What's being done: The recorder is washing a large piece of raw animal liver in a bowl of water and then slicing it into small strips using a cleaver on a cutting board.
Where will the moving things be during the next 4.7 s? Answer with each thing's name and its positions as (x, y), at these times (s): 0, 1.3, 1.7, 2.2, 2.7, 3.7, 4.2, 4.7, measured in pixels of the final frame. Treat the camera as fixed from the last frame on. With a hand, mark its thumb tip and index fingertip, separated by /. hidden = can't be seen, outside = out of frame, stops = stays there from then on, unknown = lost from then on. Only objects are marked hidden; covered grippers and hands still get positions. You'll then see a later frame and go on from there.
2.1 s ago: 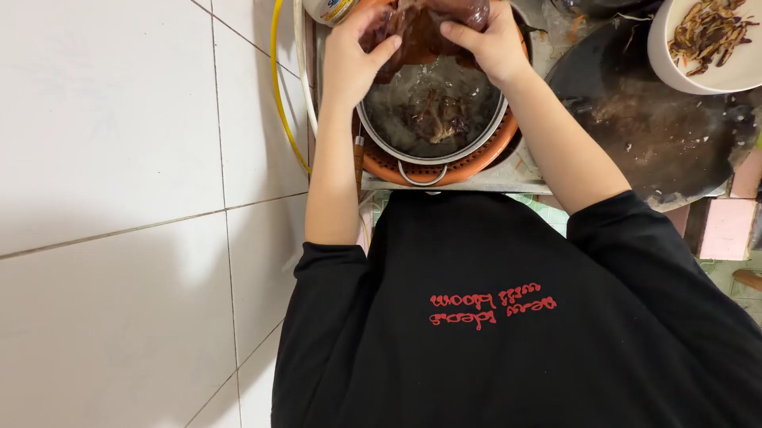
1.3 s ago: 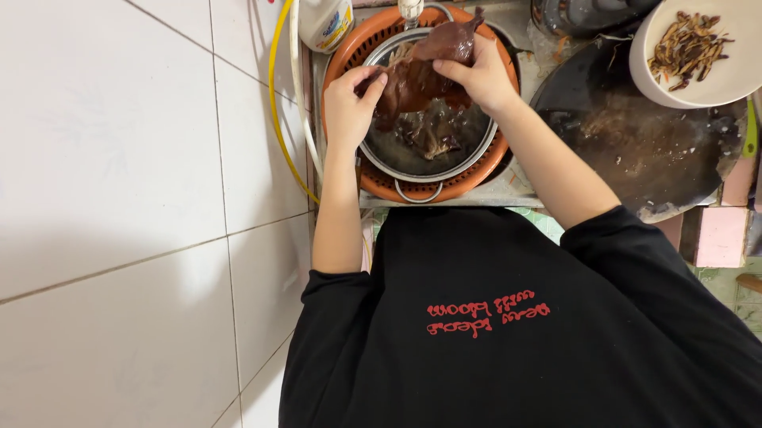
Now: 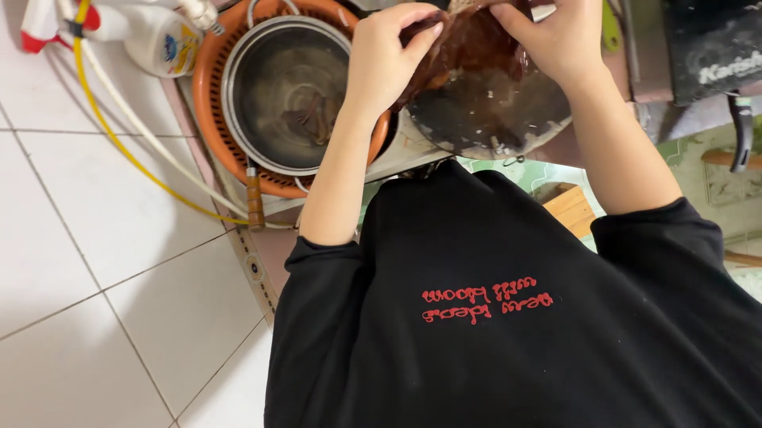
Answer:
cleaver with wooden handle: (251, 176) (251, 176) (274, 157) (260, 143) (378, 125) (507, 101) (510, 82) (497, 103)
large dark brown sheet of liver: (470, 48) (546, 55) (539, 52) (549, 49) (531, 56) (535, 55) (536, 56) (531, 62)
left hand: (437, 26)/(435, 11) (483, 96)/(495, 91) (313, 167)/(288, 155) (298, 190)/(272, 179) (451, 176)/(427, 161) (518, 175)/(510, 144) (521, 153)/(511, 121) (510, 179)/(501, 147)
right hand: (511, 20)/(519, 3) (540, 115)/(544, 101) (532, 112)/(526, 92) (550, 106)/(542, 94) (529, 118)/(535, 105) (524, 101)/(531, 101) (526, 104)/(533, 104) (535, 119)/(532, 106)

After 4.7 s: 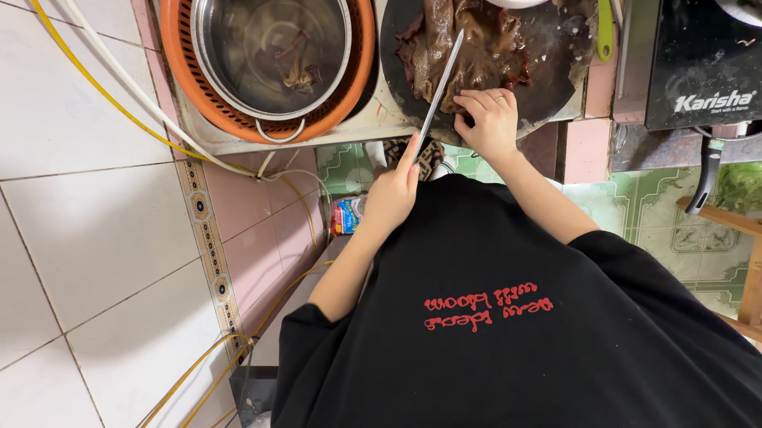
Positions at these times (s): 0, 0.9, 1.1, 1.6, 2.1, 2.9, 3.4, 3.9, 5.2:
cleaver with wooden handle: (438, 93) (454, 70) (456, 67) (424, 128) (454, 77) (461, 64) (460, 64) (450, 74) (476, 62)
large dark brown sheet of liver: (464, 55) (466, 42) (463, 47) (462, 50) (472, 56) (458, 58) (453, 53) (454, 51) (424, 43)
left hand: (417, 167)/(414, 133) (437, 145)/(433, 108) (439, 139)/(433, 104) (404, 193)/(401, 159) (426, 146)/(428, 112) (429, 141)/(434, 98) (429, 139)/(431, 95) (416, 143)/(422, 100) (437, 130)/(448, 87)
right hand: (460, 115)/(458, 101) (464, 117)/(459, 105) (464, 116)/(460, 105) (466, 118)/(462, 108) (472, 131)/(468, 119) (472, 78)/(487, 54) (472, 79)/(488, 55) (476, 80)/(488, 61) (483, 81)/(492, 66)

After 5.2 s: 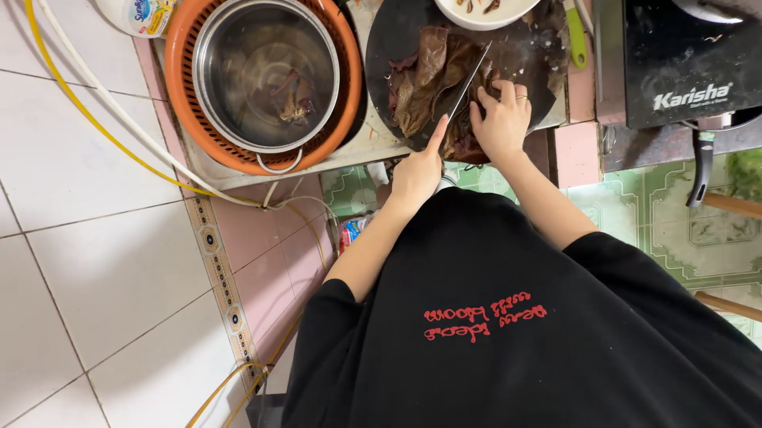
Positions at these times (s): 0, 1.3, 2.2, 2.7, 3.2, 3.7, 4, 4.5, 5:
cleaver with wooden handle: (463, 93) (458, 92) (236, 85) (253, 75) (277, 110) stops
large dark brown sheet of liver: (429, 77) (429, 77) (429, 77) (429, 77) (429, 77) (401, 82) (435, 85) (449, 83) (472, 62)
brown folded piece of liver: (467, 128) (474, 123) (507, 65) (534, 84) (362, 34) (238, 83) (253, 83) stops
left hand: (436, 156)/(440, 115) (431, 150)/(434, 113) (245, 141)/(237, 104) (259, 120)/(248, 88) (341, 90)/(301, 10) (213, 77)/(219, 69) (334, 103)/(334, 101) (425, 85)/(437, 75) (462, 35)/(464, 24)
right hand: (473, 104)/(480, 90) (495, 96)/(501, 91) (469, 118)/(472, 100) (517, 118)/(522, 102) (348, 57)/(345, 30) (414, 91)/(415, 82) (438, 140)/(429, 117) (450, 102)/(454, 82) (485, 83)/(495, 67)

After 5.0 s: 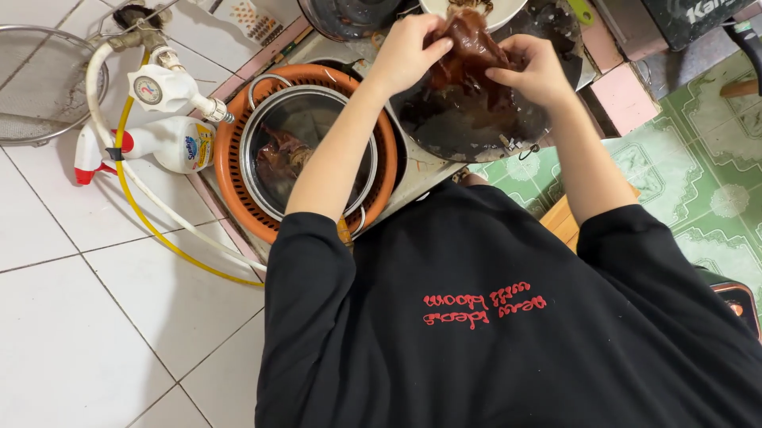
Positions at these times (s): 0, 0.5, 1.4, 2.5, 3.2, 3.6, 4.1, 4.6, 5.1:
cleaver with wooden handle: (319, 160) (319, 160) (308, 174) (475, 114) (466, 124) (319, 154) (450, 109) (476, 101) (463, 109)
large dark brown sheet of liver: (470, 62) (472, 90) (456, 79) (478, 93) stops
left hand: (452, 43)/(450, 32) (436, 85)/(427, 88) (318, 200)/(291, 186) (454, 181)/(458, 135) (439, 193)/(445, 147) (328, 206)/(319, 177) (420, 179)/(424, 139) (453, 171)/(457, 125) (429, 181)/(439, 134)
right hand: (489, 72)/(493, 54) (508, 82)/(503, 68) (488, 84)/(484, 63) (486, 99)/(494, 85) (488, 99)/(494, 81) (482, 110)/(498, 62) (480, 93)/(484, 79) (483, 95)/(485, 82) (487, 98)/(490, 76)

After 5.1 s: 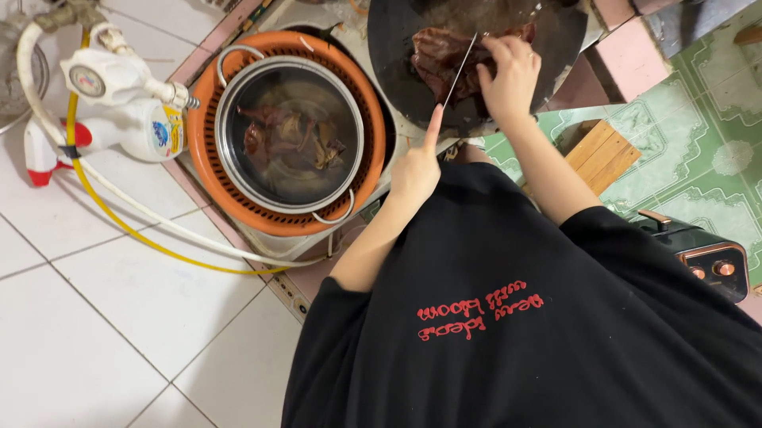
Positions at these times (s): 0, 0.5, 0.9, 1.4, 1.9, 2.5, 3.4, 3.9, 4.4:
cleaver with wooden handle: (456, 78) (276, 147) (291, 152) stops
large dark brown sheet of liver: (467, 62) (458, 68) (471, 76) (497, 84) (535, 57) (529, 46) (484, 71) (511, 64) (503, 62)
small flat reddish piece of liver: hidden (425, 71) (425, 71) (437, 58) (422, 38) stops
left hand: (424, 161)/(432, 111) (283, 193)/(269, 171) (333, 147)/(330, 131) (434, 60)/(444, 41) (500, 44)/(504, 12) (485, 30)/(489, 23) (446, 69)/(453, 60) (498, 35)/(503, 21) (478, 95)/(486, 78)
right hand: (482, 68)/(485, 42) (491, 64)/(496, 55) (498, 71)/(503, 57) (525, 65)/(530, 50) (565, 36)/(539, 22) (555, 29)/(559, 25) (498, 111)/(490, 98) (523, 86)/(517, 76) (525, 70)/(522, 45)

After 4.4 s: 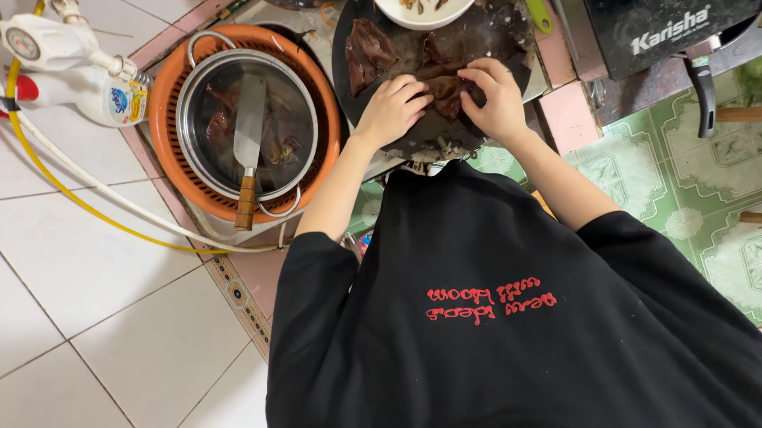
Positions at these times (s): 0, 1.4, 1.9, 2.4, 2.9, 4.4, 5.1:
large dark brown sheet of liver: (444, 86) (434, 88) (441, 90) (437, 87) (432, 85) (422, 94) (445, 86)
left hand: (421, 113)/(428, 98) (427, 104)/(424, 96) (428, 97)/(428, 89) (425, 95)/(417, 86) (420, 79)/(426, 65) (419, 105)/(407, 95) (433, 70)/(428, 61)
right hand: (462, 96)/(460, 73) (438, 76)/(446, 63) (443, 104)/(444, 88) (441, 93)/(458, 80) (441, 99)/(437, 91) (430, 98)/(425, 82) (441, 78)/(449, 63)

